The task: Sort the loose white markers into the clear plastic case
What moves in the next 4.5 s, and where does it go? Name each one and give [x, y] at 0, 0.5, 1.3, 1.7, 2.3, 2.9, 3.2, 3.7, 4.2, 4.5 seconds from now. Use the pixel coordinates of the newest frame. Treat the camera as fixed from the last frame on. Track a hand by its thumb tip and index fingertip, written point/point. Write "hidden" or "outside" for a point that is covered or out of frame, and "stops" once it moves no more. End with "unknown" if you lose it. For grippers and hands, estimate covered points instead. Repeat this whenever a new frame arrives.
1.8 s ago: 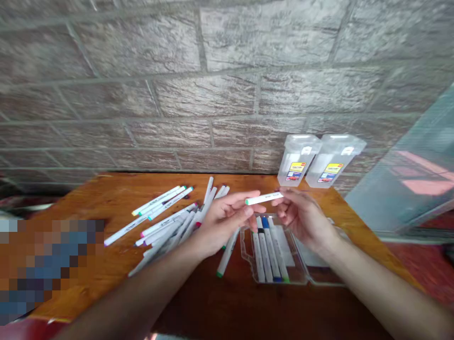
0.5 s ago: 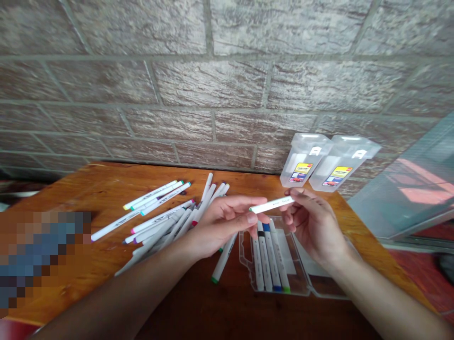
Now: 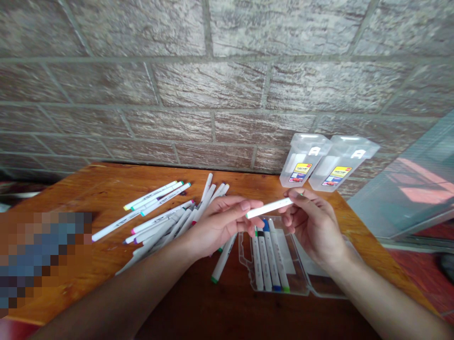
white marker with green ends: [274, 206] [274, 200] [275, 201] [275, 201] [273, 203] [268, 204] [267, 207] [268, 214] stops
left hand: [252, 205]/[263, 205] [255, 212]/[260, 194] [248, 200]/[257, 196] [252, 205]/[257, 196] [251, 203]/[254, 198] [256, 204]/[252, 203] [257, 207]/[254, 205] [260, 217]/[257, 215] stops
right hand: [288, 193]/[288, 197] [287, 192]/[287, 196] [289, 193]/[286, 199] [292, 193]/[287, 196] [290, 196]/[287, 202] [279, 203]/[276, 204] [271, 207]/[271, 203] [261, 218]/[266, 215] [258, 223]/[267, 221] [258, 220]/[264, 217]

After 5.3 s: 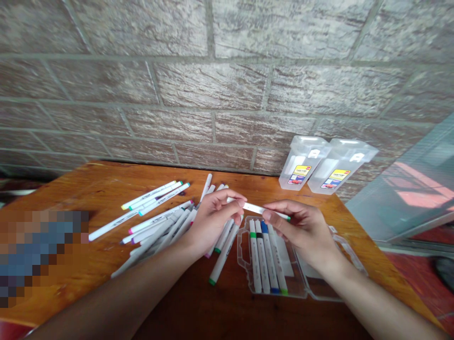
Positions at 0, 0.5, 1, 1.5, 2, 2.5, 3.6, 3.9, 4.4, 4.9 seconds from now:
white marker with green ends: [258, 210] [255, 207] [254, 205] [254, 205] [254, 205] [254, 204] [264, 198] [266, 198] [269, 199] [270, 200]
left hand: [249, 202]/[247, 204] [244, 198]/[243, 200] [242, 197]/[242, 198] [240, 196]/[241, 197] [238, 194]/[239, 194] [237, 193]/[238, 194] [245, 197]/[251, 194] [242, 199]/[257, 191] [246, 204]/[261, 191] [249, 203]/[261, 193]
right hand: [262, 215]/[260, 211] [268, 209]/[263, 207] [273, 209]/[265, 204] [278, 208]/[267, 204] [279, 220]/[268, 201] [287, 211]/[269, 201] [280, 197]/[274, 200] [283, 193]/[282, 198] stops

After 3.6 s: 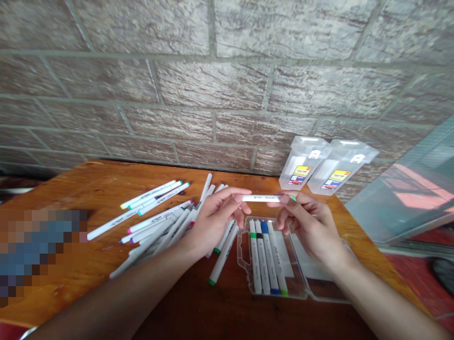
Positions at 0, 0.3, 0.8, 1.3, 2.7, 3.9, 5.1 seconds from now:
left hand: [246, 197]/[252, 194] [243, 199]/[258, 192] [247, 204]/[262, 192] [249, 203]/[261, 193] [248, 199]/[254, 197] [257, 210]/[256, 197] [241, 193]/[252, 194]
right hand: [281, 197]/[275, 201] [284, 194]/[282, 198] [285, 193]/[284, 196] [286, 194]/[284, 197] [286, 194]/[280, 196] stops

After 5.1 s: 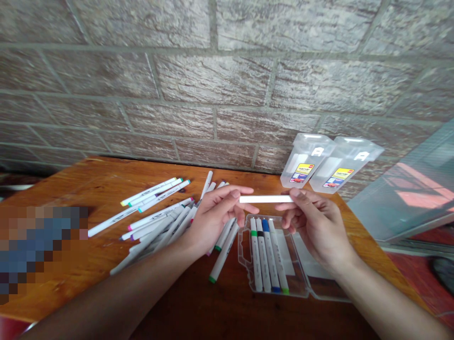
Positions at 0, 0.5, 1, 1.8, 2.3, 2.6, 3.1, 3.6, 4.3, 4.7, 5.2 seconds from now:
white marker with green ends: [270, 199] [271, 199] [273, 198] [273, 200] [270, 202] [271, 206] [270, 214] [271, 215] [265, 208] [260, 203] [254, 198]
left hand: [242, 191]/[253, 192] [244, 194]/[254, 193] [246, 200]/[257, 192] [253, 196]/[253, 195] [258, 201]/[252, 200] [258, 205]/[254, 202] [259, 216]/[257, 215] [261, 218]/[263, 214] [253, 203]/[251, 202] [247, 196]/[246, 195] [242, 193]/[241, 192]
right hand: [290, 190]/[283, 198] [289, 191]/[284, 193] [292, 193]/[288, 193] [288, 194]/[284, 197] [284, 198]/[281, 199] [272, 208]/[271, 204] [263, 218]/[268, 213] [261, 220]/[267, 215] [266, 213]/[264, 206] [267, 211]/[264, 202] [275, 206]/[266, 198]

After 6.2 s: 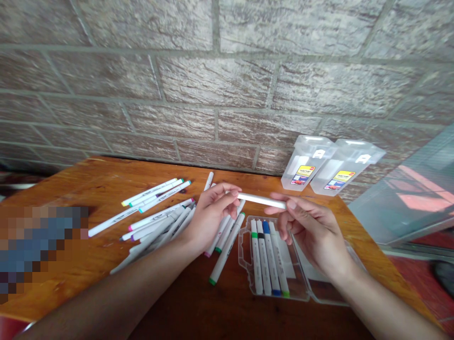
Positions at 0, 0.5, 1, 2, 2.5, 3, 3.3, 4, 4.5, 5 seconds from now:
white marker with green ends: [258, 199] [259, 197] [264, 197] [274, 201] [275, 200] [275, 201] [276, 201] [275, 204] [274, 202] [272, 208]
left hand: [240, 191]/[241, 192] [237, 190]/[243, 189] [240, 194]/[252, 190] [261, 212]/[266, 195] [252, 199]/[260, 198] [256, 209]/[260, 197] [257, 207]/[260, 197] [255, 204]/[257, 204] [257, 209]/[256, 201] [258, 205]/[256, 204]
right hand: [286, 201]/[272, 194] [289, 194]/[278, 194] [287, 193]/[282, 196] [288, 193]/[284, 193] [295, 189]/[290, 194] [296, 190]/[290, 195] [298, 190]/[291, 194] [295, 193]/[290, 203] [294, 193]/[289, 199] [274, 207]/[276, 204]

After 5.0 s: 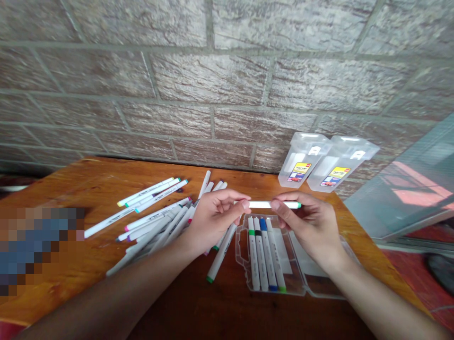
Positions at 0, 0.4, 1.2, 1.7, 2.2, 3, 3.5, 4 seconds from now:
white marker with green ends: [268, 205] [266, 211] [264, 216] [258, 211] [251, 202] [251, 198] stops
left hand: [254, 202]/[252, 202] [258, 213]/[254, 209] [257, 215]/[259, 215] [248, 200]/[252, 206] [233, 189]/[239, 195] [231, 185]/[234, 192] stops
right hand: [270, 205]/[273, 202] [260, 217]/[267, 210] [257, 226]/[262, 220] [262, 214]/[263, 213] [265, 210]/[265, 207] [276, 204]/[269, 197] [281, 202]/[272, 191] [279, 203]/[274, 196]

